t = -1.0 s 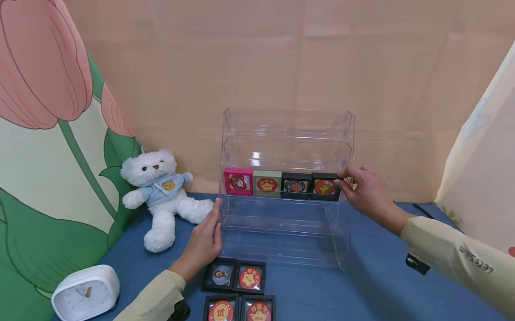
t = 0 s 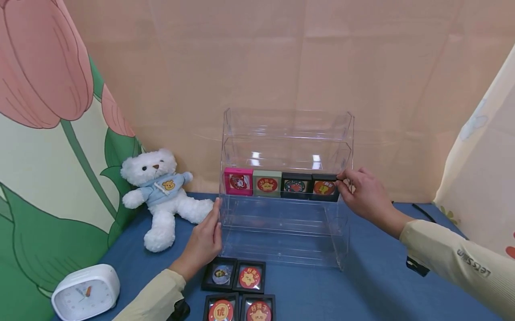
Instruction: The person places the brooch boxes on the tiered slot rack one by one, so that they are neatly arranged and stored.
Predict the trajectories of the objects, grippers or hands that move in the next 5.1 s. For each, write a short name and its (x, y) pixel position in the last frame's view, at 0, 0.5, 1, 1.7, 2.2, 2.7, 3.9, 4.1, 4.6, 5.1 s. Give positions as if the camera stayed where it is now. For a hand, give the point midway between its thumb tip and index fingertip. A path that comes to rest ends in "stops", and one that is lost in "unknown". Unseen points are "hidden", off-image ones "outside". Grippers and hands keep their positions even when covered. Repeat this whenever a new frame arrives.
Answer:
black brooch box with red star badge: (258, 310) (258, 310) (258, 310) (258, 310) (259, 312) (260, 312) (302, 318) (312, 315) (313, 278) (299, 243)
right hand: (334, 185) (335, 184) (324, 201) (272, 274) (266, 309) (269, 311) (313, 316) (321, 308) (321, 268) (309, 237)

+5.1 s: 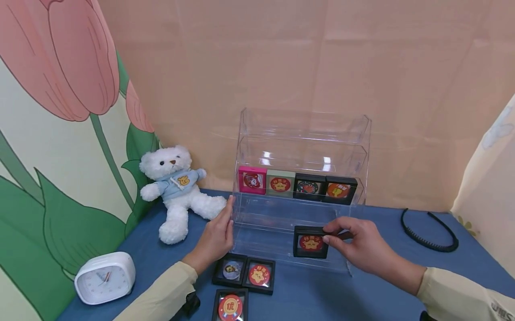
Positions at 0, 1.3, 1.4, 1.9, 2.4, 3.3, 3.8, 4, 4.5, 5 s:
black brooch box with red star badge: (311, 243) (270, 211) (268, 212) (264, 213) (253, 212) stops
right hand: (321, 238) (276, 210) (275, 211) (270, 211) (261, 210) (258, 211) (264, 238) (264, 259) (261, 277) (269, 279)

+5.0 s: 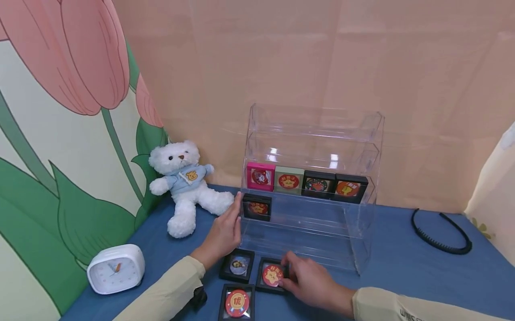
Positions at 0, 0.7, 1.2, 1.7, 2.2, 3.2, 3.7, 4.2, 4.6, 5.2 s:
black brooch box with red star badge: (273, 276) (286, 294) (287, 296) (292, 298) (300, 277) (302, 222) (296, 207) (291, 209) (288, 212) (285, 212)
right hand: (276, 276) (290, 289) (291, 290) (298, 284) (307, 268) (312, 218) (305, 204) (298, 206) (294, 210) (291, 209)

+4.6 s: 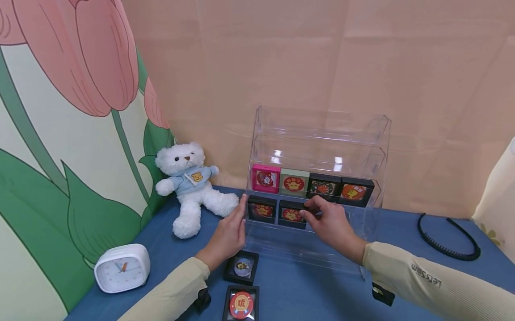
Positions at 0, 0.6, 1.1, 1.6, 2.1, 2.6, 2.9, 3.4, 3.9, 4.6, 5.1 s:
black brooch box with blue badge: (242, 267) (242, 267) (242, 267) (242, 267) (242, 267) (243, 267) (243, 269) (256, 271) (284, 285) (307, 304) (309, 307)
right hand: (299, 212) (296, 211) (300, 214) (288, 249) (256, 268) (251, 265) (251, 266) (264, 267) (290, 280) (315, 303) (320, 304)

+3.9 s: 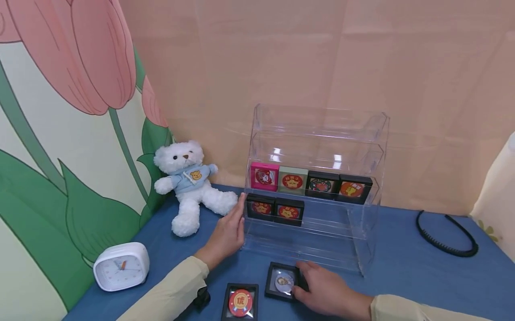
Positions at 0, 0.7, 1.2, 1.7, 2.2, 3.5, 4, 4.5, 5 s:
black brooch box with blue badge: (282, 283) (306, 301) (308, 304) (314, 304) (329, 268) (327, 210) (320, 213) stops
right hand: (289, 278) (314, 300) (318, 301) (326, 297) (339, 264) (338, 208) (330, 211) (327, 215) (327, 216)

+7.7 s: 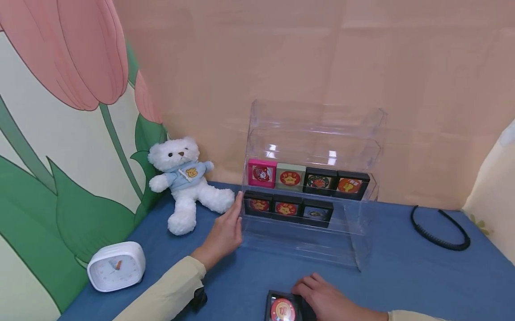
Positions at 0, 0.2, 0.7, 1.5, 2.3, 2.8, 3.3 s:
black brooch box with red Chinese-character badge: (282, 310) (303, 313) (324, 314) (347, 253) (357, 203) (353, 205) (349, 211)
right hand: (290, 310) (308, 314) (333, 305) (360, 251) (371, 202) (364, 203) (360, 210)

